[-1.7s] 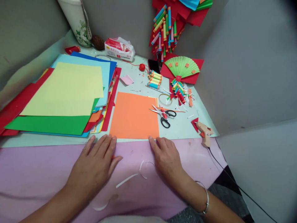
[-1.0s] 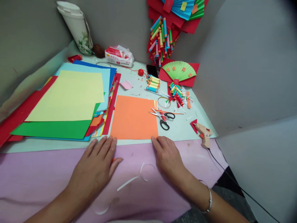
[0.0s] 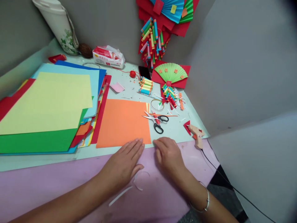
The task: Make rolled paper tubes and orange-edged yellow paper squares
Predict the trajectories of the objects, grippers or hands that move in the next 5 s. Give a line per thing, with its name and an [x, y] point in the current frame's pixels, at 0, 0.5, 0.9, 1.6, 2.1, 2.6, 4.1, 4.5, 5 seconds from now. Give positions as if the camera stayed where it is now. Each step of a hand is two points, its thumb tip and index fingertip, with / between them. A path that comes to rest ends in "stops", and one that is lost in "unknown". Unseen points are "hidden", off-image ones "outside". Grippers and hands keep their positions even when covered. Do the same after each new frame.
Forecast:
black-handled scissors: [156, 120] [156, 120] [160, 121] [161, 144] [160, 144] [161, 146] [158, 145] [157, 146] [156, 145]
right hand: [160, 146]/[153, 141] [154, 129]/[156, 123] [162, 130]/[162, 125] [167, 156]/[162, 146] [164, 156]/[161, 146] [166, 158]/[162, 148] [164, 158]/[160, 148] stops

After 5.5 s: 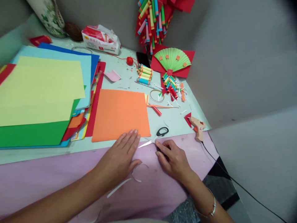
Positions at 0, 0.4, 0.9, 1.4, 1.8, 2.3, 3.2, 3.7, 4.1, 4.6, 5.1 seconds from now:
black-handled scissors: [155, 139] [153, 139] [151, 139] [149, 140] [149, 139] [151, 138] [149, 139] [148, 140] [145, 139] [145, 139] [143, 139]
left hand: [138, 157]/[141, 138] [139, 157]/[140, 138] [135, 159]/[133, 138] [135, 160]/[133, 138] [135, 159]/[133, 139] [138, 158]/[137, 137] [135, 159]/[133, 137] [136, 159]/[133, 138] [131, 161]/[127, 138] stops
right hand: [160, 152]/[156, 142] [158, 153]/[154, 142] [157, 152]/[153, 141] [155, 153]/[151, 142] [155, 153]/[151, 142] [156, 151]/[152, 141] [155, 153]/[151, 142] [153, 154]/[149, 143] [151, 152]/[147, 141] [151, 152]/[146, 142] [149, 153]/[145, 143]

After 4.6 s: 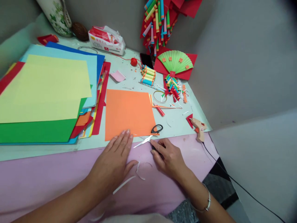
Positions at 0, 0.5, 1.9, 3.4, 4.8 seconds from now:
black-handled scissors: [149, 138] [147, 138] [145, 141] [141, 142] [135, 143]
left hand: [136, 159]/[133, 137] [137, 158]/[133, 137] [134, 161]/[130, 139] [130, 162]/[124, 139] [124, 163]/[118, 140]
right hand: [155, 151]/[150, 140] [153, 152]/[149, 141] [151, 155]/[146, 143] [146, 156]/[142, 145] [140, 157]/[135, 146]

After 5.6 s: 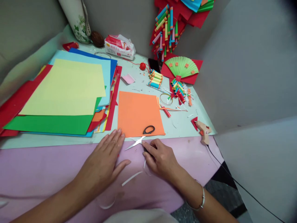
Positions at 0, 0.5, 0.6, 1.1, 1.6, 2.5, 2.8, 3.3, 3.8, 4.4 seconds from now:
black-handled scissors: [141, 139] [138, 139] [139, 140] [137, 140] [136, 140] [136, 139] [134, 138] [133, 141] [147, 141] [161, 111]
long thin orange paper strip: hidden hidden hidden hidden [148, 138] [148, 138] [148, 138] [148, 138] [145, 138] [157, 126]
left hand: [128, 159]/[125, 136] [126, 158]/[124, 137] [126, 158]/[124, 137] [126, 157]/[123, 137] [125, 159]/[123, 136] [113, 149]/[125, 135] [113, 150]/[124, 136] [110, 151]/[124, 136] [119, 140]/[124, 129] [142, 114]/[138, 113]
right hand: [146, 153]/[142, 142] [143, 154]/[139, 143] [143, 155]/[139, 143] [142, 155]/[138, 143] [141, 154]/[137, 143] [142, 153]/[137, 143] [140, 153]/[135, 142] [138, 156]/[132, 145] [154, 154]/[147, 143] [167, 117]/[159, 115]

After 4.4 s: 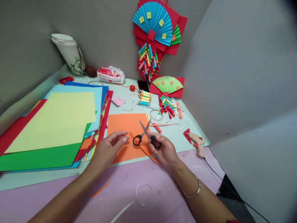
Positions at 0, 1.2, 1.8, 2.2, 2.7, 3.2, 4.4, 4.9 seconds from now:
black-handled scissors: [146, 134] [163, 129] stops
large orange paper sheet: [128, 136] [128, 136] [131, 134] [128, 137] [152, 119] [114, 104] [59, 106] [48, 131]
long thin orange paper strip: [143, 149] [144, 150] [144, 150] [140, 158] [134, 161] [132, 162] [133, 164] [137, 166]
left hand: [131, 137]/[129, 135] [130, 162]/[132, 141] [129, 157]/[137, 153] [134, 154]/[133, 143] [131, 159]/[134, 155] [134, 167]/[137, 157] [131, 164]/[137, 157] [131, 164]/[138, 157]
right hand: [156, 137]/[148, 135] [158, 136]/[157, 133] [154, 136]/[151, 135] [149, 146]/[145, 142] [167, 133]/[169, 127] [123, 95]/[126, 86] [68, 101]/[68, 85] [89, 123]/[87, 111]

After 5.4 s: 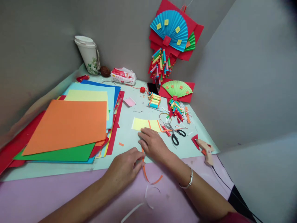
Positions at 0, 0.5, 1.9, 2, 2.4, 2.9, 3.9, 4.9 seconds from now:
long thin orange paper strip: [145, 172] [143, 172] [143, 172] [143, 172] [143, 172] [143, 172] [142, 149] [135, 183]
small yellow paper square: [140, 124] [135, 124] [143, 135] [140, 133] [133, 131] [145, 136] stops
small yellow paper square: hidden hidden [145, 139] [144, 138] [144, 137] [144, 149] [143, 159] [143, 161]
left hand: [141, 161]/[145, 161] [137, 153]/[139, 153] [133, 138]/[133, 140] [130, 135]/[129, 139] [125, 131]/[124, 133] [142, 146]/[139, 145] [142, 152]/[144, 154] [141, 153]/[144, 156]
right hand: [140, 142]/[137, 136] [138, 130]/[136, 119] [150, 141]/[147, 140] [152, 140]/[149, 138] [154, 142]/[147, 138] [149, 143]/[147, 140] [147, 152]/[144, 150] [147, 150]/[144, 153]

